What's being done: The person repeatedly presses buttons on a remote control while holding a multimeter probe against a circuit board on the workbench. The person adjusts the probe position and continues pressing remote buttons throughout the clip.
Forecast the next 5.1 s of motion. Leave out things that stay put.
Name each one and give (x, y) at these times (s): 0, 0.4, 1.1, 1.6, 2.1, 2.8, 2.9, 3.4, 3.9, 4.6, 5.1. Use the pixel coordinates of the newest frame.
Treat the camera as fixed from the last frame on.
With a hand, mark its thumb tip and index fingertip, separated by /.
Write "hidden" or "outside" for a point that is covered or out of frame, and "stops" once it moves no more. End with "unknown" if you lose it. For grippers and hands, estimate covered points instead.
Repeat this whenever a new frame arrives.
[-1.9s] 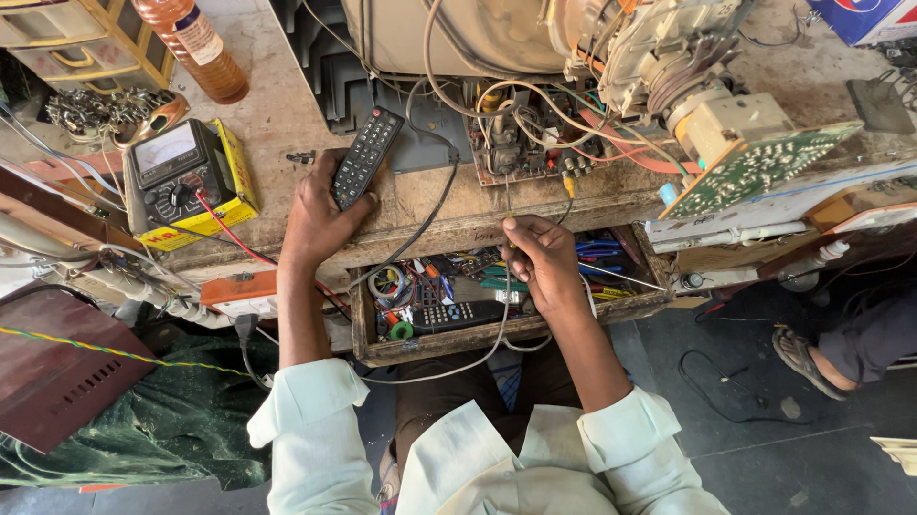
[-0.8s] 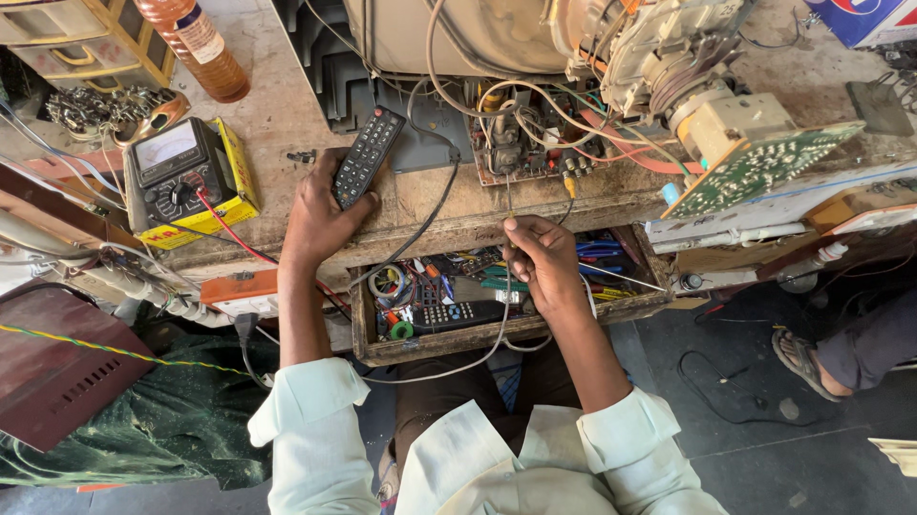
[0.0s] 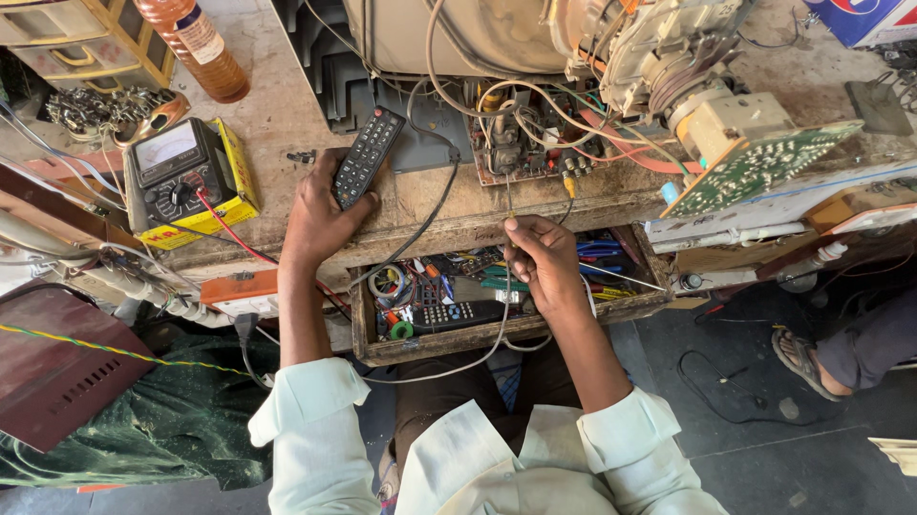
black remote control with red power button: (368, 154) (367, 154) (344, 187) (367, 154) (356, 151) (362, 154) stops
thin metal-tipped probe tool: (510, 222) (511, 226) (558, 295) hidden hidden hidden hidden hidden hidden hidden hidden
left hand: (372, 198)/(350, 156) (371, 199)/(351, 157) (360, 198)/(344, 175) (373, 194)/(349, 149) (366, 187)/(335, 142) (378, 196)/(345, 137) (378, 197)/(348, 138) (376, 198)/(354, 144) (368, 186)/(337, 140) (368, 187)/(344, 150) (374, 194)/(346, 148)
right hand: (512, 225)/(507, 231) (512, 231)/(507, 233) (555, 296)/(556, 284) (439, 236)/(436, 214) (358, 159)/(357, 149) (370, 152)/(366, 138) (373, 154)/(371, 138) (372, 154)/(376, 142) (375, 147)/(376, 138) (372, 147)/(376, 136) (368, 155)/(376, 137)

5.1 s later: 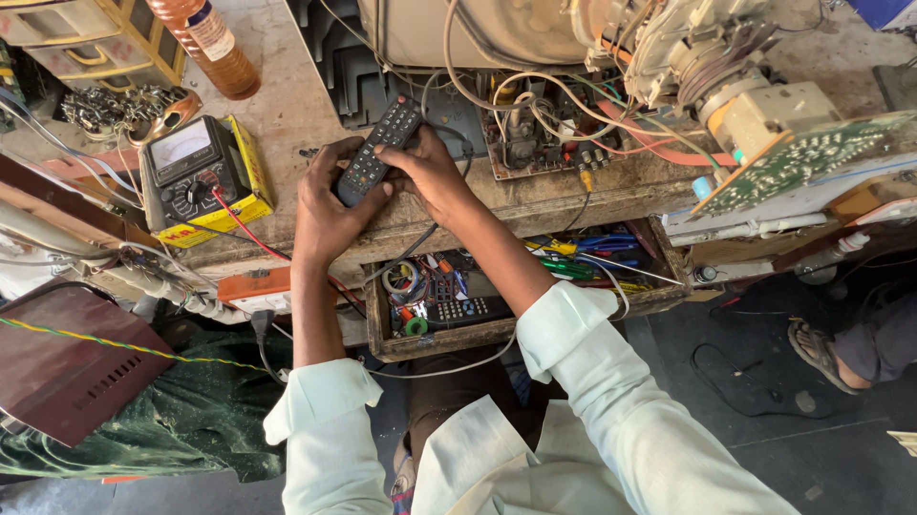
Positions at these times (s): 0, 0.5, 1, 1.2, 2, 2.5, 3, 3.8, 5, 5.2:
black remote control with red power button: (378, 150) (378, 151) (383, 159) (386, 165) (383, 166) (375, 168) (378, 171) (379, 170) (389, 172) (386, 167)
left hand: (388, 190)/(359, 144) (381, 188)/(358, 142) (388, 205)/(364, 147) (392, 217)/(371, 150) (393, 217)/(374, 152) (390, 213)/(370, 150) (391, 216)/(375, 151) (390, 215)/(374, 153) (382, 204)/(383, 144) (389, 212)/(384, 140)
right hand: (381, 150)/(388, 131) (384, 146)/(383, 135) (398, 130)/(392, 130) (404, 118)/(398, 129) (399, 124)/(390, 135) (386, 120)/(377, 138) (392, 123)/(383, 138) (395, 124)/(387, 143) (407, 116)/(399, 129) (413, 115)/(407, 126)

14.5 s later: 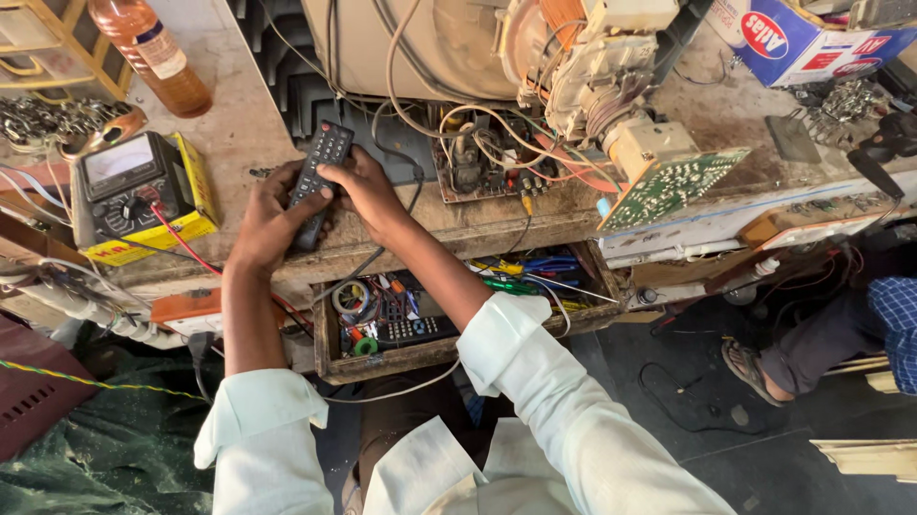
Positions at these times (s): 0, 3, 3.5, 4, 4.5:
right hand: (323, 168)/(323, 151) (322, 173)/(323, 147) (327, 165)/(329, 134) (354, 141)/(333, 130) (354, 147)/(338, 150)

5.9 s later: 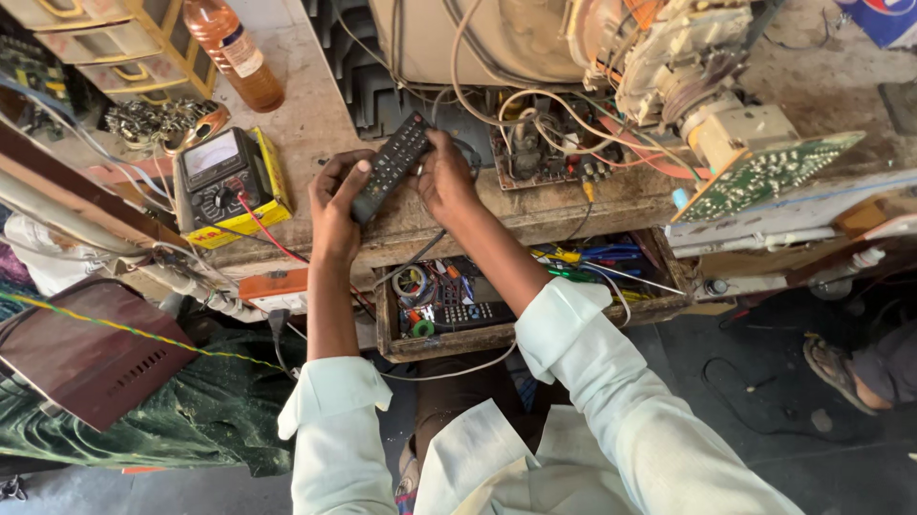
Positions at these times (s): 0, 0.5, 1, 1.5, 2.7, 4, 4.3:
left hand: (364, 164)/(371, 156) (370, 170)/(373, 160) (370, 170)/(372, 161) (371, 170)/(373, 162) (371, 171)/(373, 163) (379, 173)/(372, 159) (380, 175)/(373, 160)
right hand: (428, 133)/(417, 141) (431, 130)/(411, 135) (428, 130)/(411, 134) (429, 129)/(412, 133) (424, 128)/(407, 133) (406, 140)/(395, 139) (400, 146)/(394, 142)

